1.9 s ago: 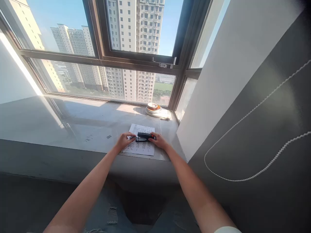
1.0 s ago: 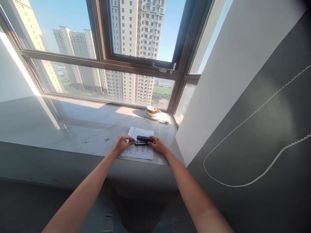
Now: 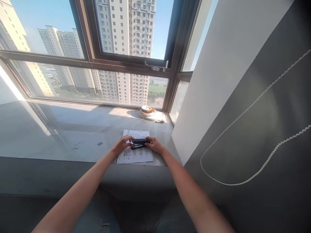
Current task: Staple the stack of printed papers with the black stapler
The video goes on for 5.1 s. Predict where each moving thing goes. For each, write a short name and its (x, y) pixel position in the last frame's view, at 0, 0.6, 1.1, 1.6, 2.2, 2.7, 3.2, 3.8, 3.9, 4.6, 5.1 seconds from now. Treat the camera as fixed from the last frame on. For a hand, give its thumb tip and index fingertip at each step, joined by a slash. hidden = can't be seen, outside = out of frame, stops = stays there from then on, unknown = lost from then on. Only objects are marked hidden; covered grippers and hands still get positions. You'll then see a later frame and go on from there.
black stapler: (139, 143) (140, 144) (146, 141) (146, 143) (146, 147) (151, 146) (152, 146) (154, 141) (148, 138) (130, 145) (127, 145)
stack of printed papers: (136, 148) (136, 149) (134, 149) (130, 146) (130, 147) (128, 148) (131, 146) (129, 147) stops
left hand: (134, 144)/(134, 141) (127, 143)/(129, 140) (126, 140)/(126, 136) (119, 137)/(120, 133) (120, 138)/(122, 133) (121, 139)/(123, 134) (126, 147)/(130, 147) (124, 149)/(129, 146) (124, 147)/(127, 143) (114, 136)/(120, 136) (111, 134)/(117, 137)

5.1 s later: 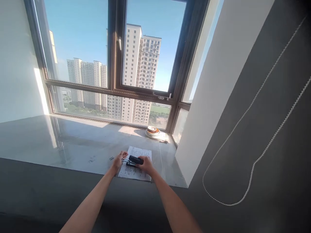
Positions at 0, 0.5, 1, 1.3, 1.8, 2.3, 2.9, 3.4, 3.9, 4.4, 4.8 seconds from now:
black stapler: (135, 161) (130, 158) (140, 160) (136, 159) (141, 160) stops
strip of staples: hidden hidden hidden hidden (152, 153) (160, 157) stops
right hand: (135, 165)/(135, 159) (134, 162)/(127, 160) (140, 161)/(142, 157) (135, 161)/(133, 154) (152, 154)/(151, 153) (158, 157)/(157, 155) (141, 165)/(142, 158) stops

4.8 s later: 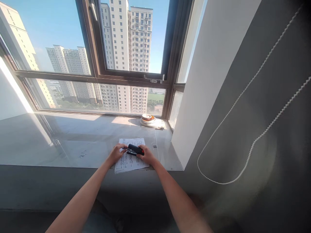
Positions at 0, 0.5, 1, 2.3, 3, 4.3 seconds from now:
black stapler: (135, 150) (134, 150) (133, 152) (141, 155) (152, 150) (114, 150)
stack of printed papers: (131, 155) (131, 155) (131, 155) (137, 160) (147, 155) (110, 156)
left hand: (126, 149)/(128, 147) (127, 152)/(126, 145) (125, 150)/(127, 147) (128, 149)/(131, 147) (157, 142)/(158, 138) (117, 139)/(119, 136)
right hand: (137, 155)/(136, 149) (137, 155)/(136, 148) (134, 155)/(134, 149) (142, 161)/(141, 153) (152, 153)/(153, 152) (116, 154)/(118, 150)

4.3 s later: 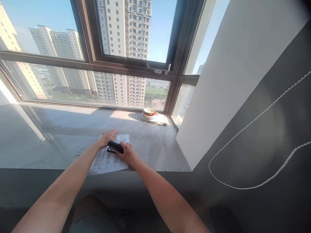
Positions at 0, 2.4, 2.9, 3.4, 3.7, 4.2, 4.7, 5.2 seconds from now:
black stapler: (115, 148) (146, 148) stops
stack of printed papers: (110, 154) (140, 153) stops
left hand: (117, 136)/(119, 132) (133, 147)/(137, 143) (133, 147)/(137, 144) (133, 147)/(137, 144) (133, 147)/(137, 143) (133, 147)/(137, 144) (133, 147)/(137, 143) (131, 140)/(135, 140)

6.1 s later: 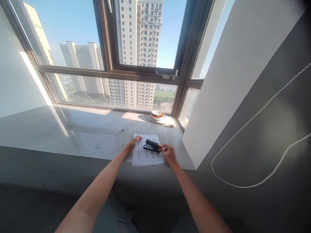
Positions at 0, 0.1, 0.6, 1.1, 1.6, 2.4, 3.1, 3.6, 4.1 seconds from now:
left hand: (140, 137)/(143, 139) (140, 137)/(143, 139) (139, 136)/(142, 138) (140, 136)/(142, 139) (135, 133)/(139, 134) (138, 135)/(138, 135) (157, 145)/(155, 151) (131, 141)/(129, 147) (130, 142)/(129, 148)
right hand: (158, 147)/(160, 148) (158, 147)/(160, 148) (159, 148)/(160, 148) (154, 147)/(157, 142) (151, 146)/(150, 142) (152, 145)/(152, 141) (154, 150)/(153, 148) (170, 142)/(171, 143) (171, 143)/(171, 138)

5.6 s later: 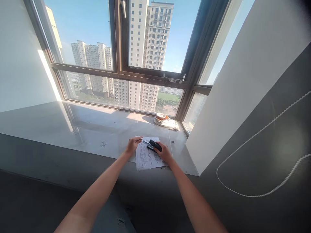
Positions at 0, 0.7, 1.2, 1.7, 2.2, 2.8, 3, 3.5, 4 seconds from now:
left hand: (142, 141)/(144, 138) (147, 144)/(149, 145) (146, 144)/(149, 144) (143, 145)/(145, 139) (142, 146)/(144, 142) (142, 147)/(144, 142) (142, 146)/(145, 143) (142, 146)/(145, 143) (143, 147)/(150, 146)

